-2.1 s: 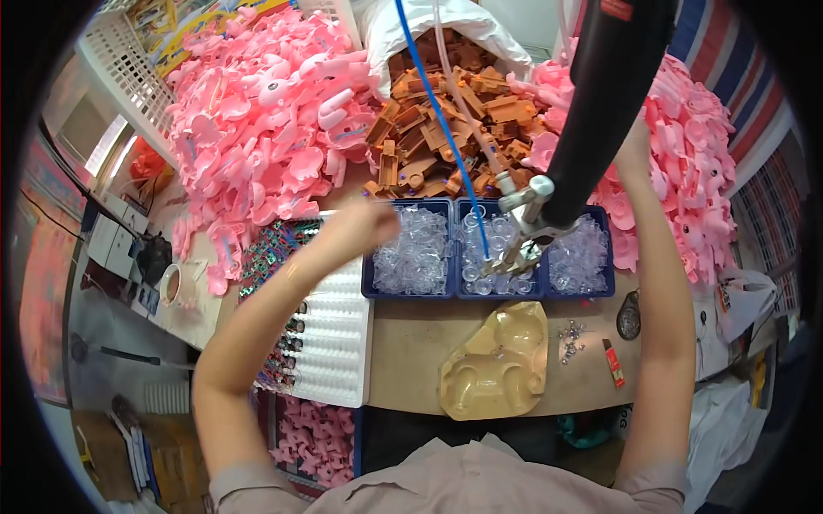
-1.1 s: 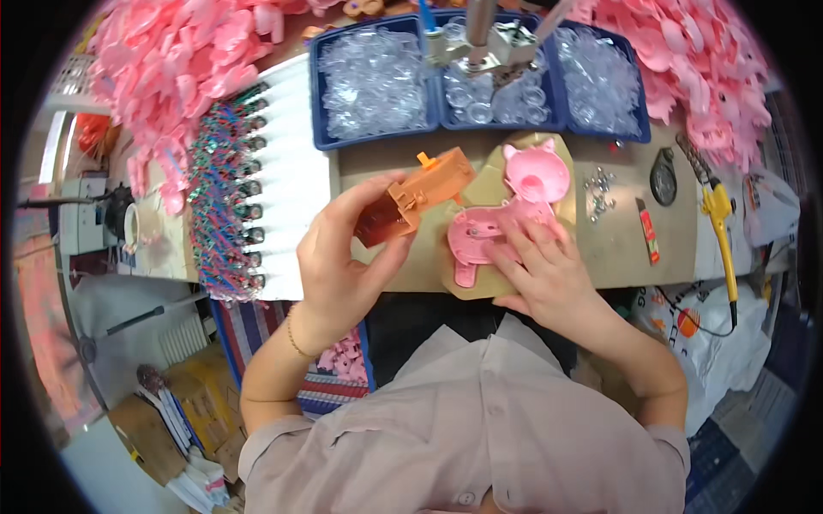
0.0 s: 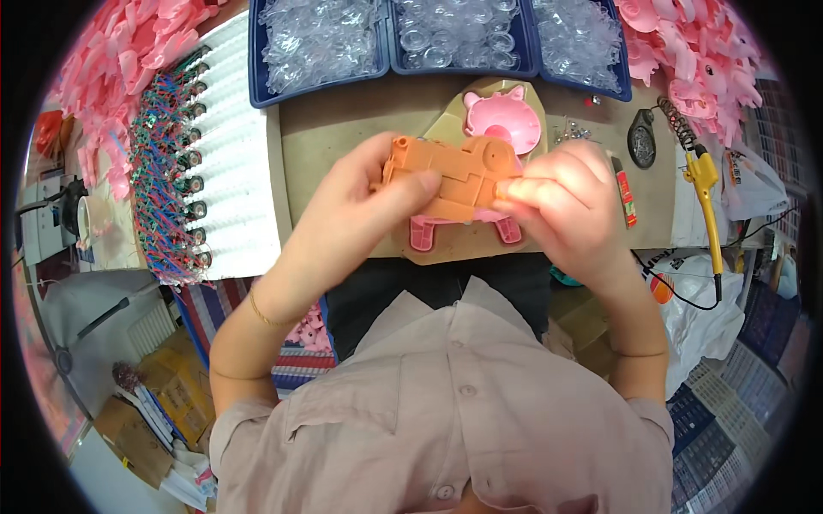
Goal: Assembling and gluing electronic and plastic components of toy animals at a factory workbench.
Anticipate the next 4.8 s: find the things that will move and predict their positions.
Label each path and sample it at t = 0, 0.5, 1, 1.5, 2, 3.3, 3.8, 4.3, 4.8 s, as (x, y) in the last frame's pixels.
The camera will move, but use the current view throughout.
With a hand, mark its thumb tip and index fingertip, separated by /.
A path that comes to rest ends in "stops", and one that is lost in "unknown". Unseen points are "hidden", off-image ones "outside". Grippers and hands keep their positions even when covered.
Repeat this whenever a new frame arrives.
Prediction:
orange plastic gearbox: (447, 177) (467, 240) (465, 190) (471, 186) stops
wired circuit with small speaker: hidden hidden hidden hidden (181, 211) (419, 223) (411, 195) (367, 163) (394, 214)
left hand: (442, 175)/(441, 162) (439, 265)/(455, 212) (416, 228)/(397, 175) (167, 171)/(154, 168) (137, 204)/(148, 157) (417, 243)/(405, 143) (393, 200)/(398, 184) (372, 180)/(367, 165) (419, 224)/(412, 214)
right hand: (502, 205)/(513, 188) (519, 266)/(519, 196) (553, 167)/(538, 130) (568, 173)/(558, 156) (456, 251)/(433, 202) (473, 230)/(473, 206) (455, 198)/(449, 175) (548, 156)/(546, 134) (713, 187)/(723, 169)

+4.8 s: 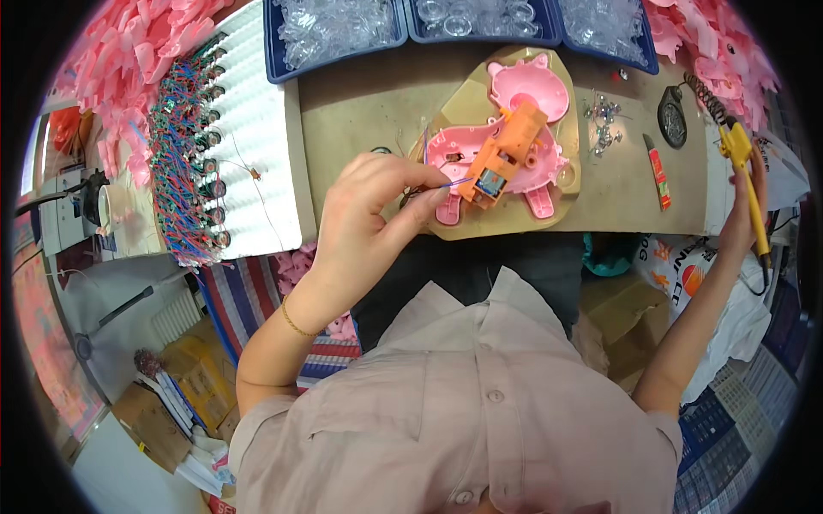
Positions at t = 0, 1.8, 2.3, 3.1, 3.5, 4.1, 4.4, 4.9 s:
wired circuit with small speaker: (414, 188) (417, 179) (412, 173) (419, 164) (416, 163) (408, 188) stops
yellow soldering iron: (737, 146) (566, 302) (628, 278) (588, 282) (574, 294) (627, 272) (642, 269) (665, 250)
left hand: (441, 197)/(433, 187) (461, 215)/(454, 214) (455, 213)/(453, 196) (464, 207)/(454, 204) (462, 207)/(454, 203) (379, 232)/(402, 196) (390, 220)/(393, 203) (365, 220)/(376, 194)
right hand: (743, 168)/(751, 150) (564, 340)/(589, 307) (618, 354)/(668, 288) (580, 342)/(629, 300) (595, 339)/(584, 273) (610, 337)/(668, 298) (632, 346)/(681, 295) (652, 311)/(702, 266)

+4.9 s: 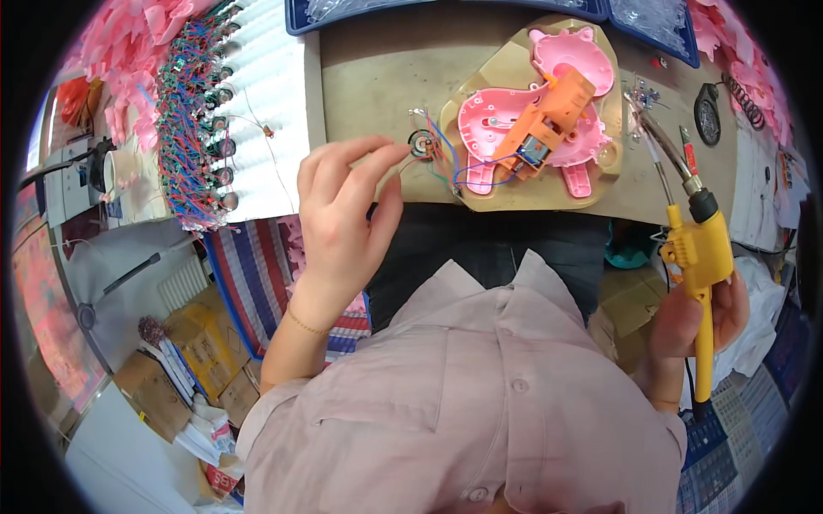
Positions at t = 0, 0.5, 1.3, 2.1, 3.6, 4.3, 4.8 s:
wired circuit with small speaker: (437, 157) (434, 154) (482, 183) (484, 185) (450, 159) stops
yellow soldering iron: (701, 251) (698, 246) (629, 289) (625, 285) (650, 273) (744, 189) (742, 194)
left hand: (389, 183)/(406, 153) (404, 165)/(414, 142) (503, 180)/(502, 170) (506, 183)/(505, 173) (410, 203)/(385, 161) (334, 112)/(344, 75) (489, 131)/(504, 114)
right hand: (684, 312)/(735, 273) (687, 314)/(733, 264) (615, 340)/(670, 311) (605, 341)/(660, 307) (625, 336)/(683, 297) (759, 202)/(754, 190) (751, 209)/(752, 198)

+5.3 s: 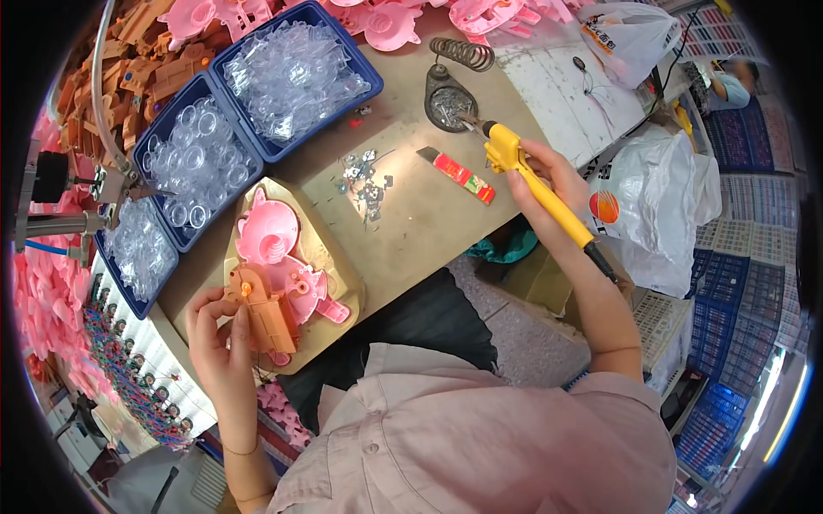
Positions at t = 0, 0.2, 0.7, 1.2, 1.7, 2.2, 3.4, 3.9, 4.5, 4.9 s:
wired circuit with small speaker: (261, 370) (256, 368) (239, 370) (274, 351) hidden hidden (261, 342) (258, 352) (262, 358) (263, 356)
yellow soldering iron: (505, 149) (509, 144) (532, 164) (408, 321) (375, 345) (413, 337) (519, 68) (516, 87) stops
left hand: (241, 311)/(239, 310) (230, 319)/(229, 317) (251, 345)/(245, 338) (287, 320)/(281, 316) (288, 323)/(282, 322) (283, 321)/(279, 322) (278, 323)/(273, 326) (276, 331)/(271, 333) stops
right hand: (514, 175)/(524, 139) (515, 173)/(528, 140) (544, 194)/(567, 158) (453, 361)/(453, 293) (430, 399)/(411, 352) (445, 365)/(423, 327) (529, 88)/(538, 56) (449, 123)/(456, 117) (449, 118)/(453, 122) (456, 127)/(460, 125)

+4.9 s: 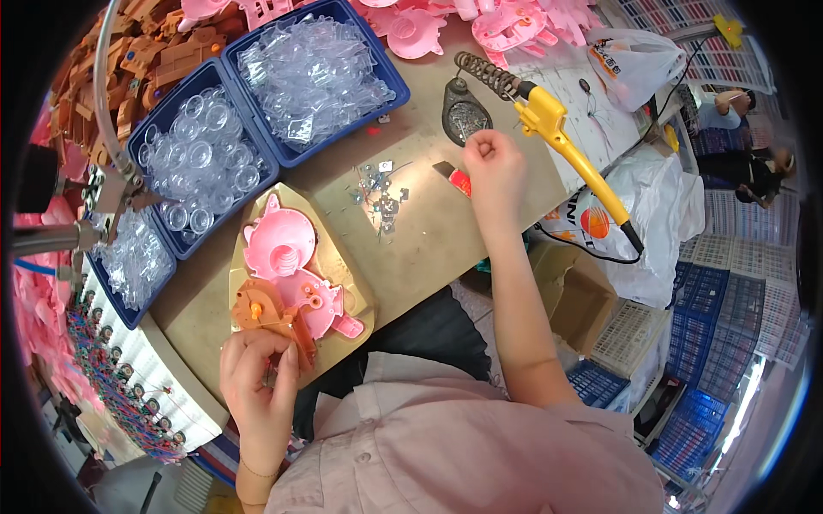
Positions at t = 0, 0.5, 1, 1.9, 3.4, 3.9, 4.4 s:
wired circuit with small speaker: (270, 373) (269, 373) hidden hidden (228, 304) (232, 289) (230, 296)
left hand: (289, 352)/(283, 353) (290, 355)/(283, 356) (289, 345)/(284, 350) (264, 344)/(257, 331) (257, 364)/(246, 341) (262, 344)/(257, 345) (286, 363)/(260, 339)
right hand: (468, 142)/(471, 141) (465, 144)/(466, 139) (463, 145)/(466, 147) (464, 322)/(471, 312) (275, 359)/(224, 341) (291, 342)/(264, 335) (261, 333)/(242, 317)

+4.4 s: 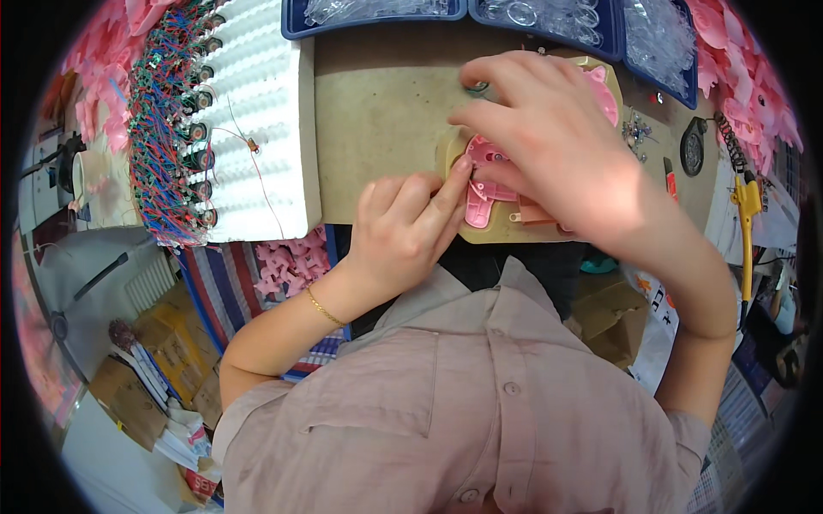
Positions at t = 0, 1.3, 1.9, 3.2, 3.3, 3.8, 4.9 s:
orange plastic gearbox: (535, 212) (553, 188) (523, 230) (523, 230) (523, 230) (523, 230) (534, 176)
wired circuit with small speaker: (478, 95) hidden (537, 125) (541, 114) (541, 117) (541, 115) (481, 107)
left hand: (450, 206)/(468, 161) (533, 116)/(516, 105) (549, 135)/(526, 113) (529, 128)/(525, 109) (530, 133)/(524, 114) (547, 127)/(539, 112) (449, 175)/(447, 144)
right hand: (493, 156)/(492, 124) (593, 207)/(608, 197) (576, 83)/(567, 75) (538, 174)/(538, 158) (537, 173)/(536, 158) (544, 163)/(541, 153) (557, 207)/(553, 148)

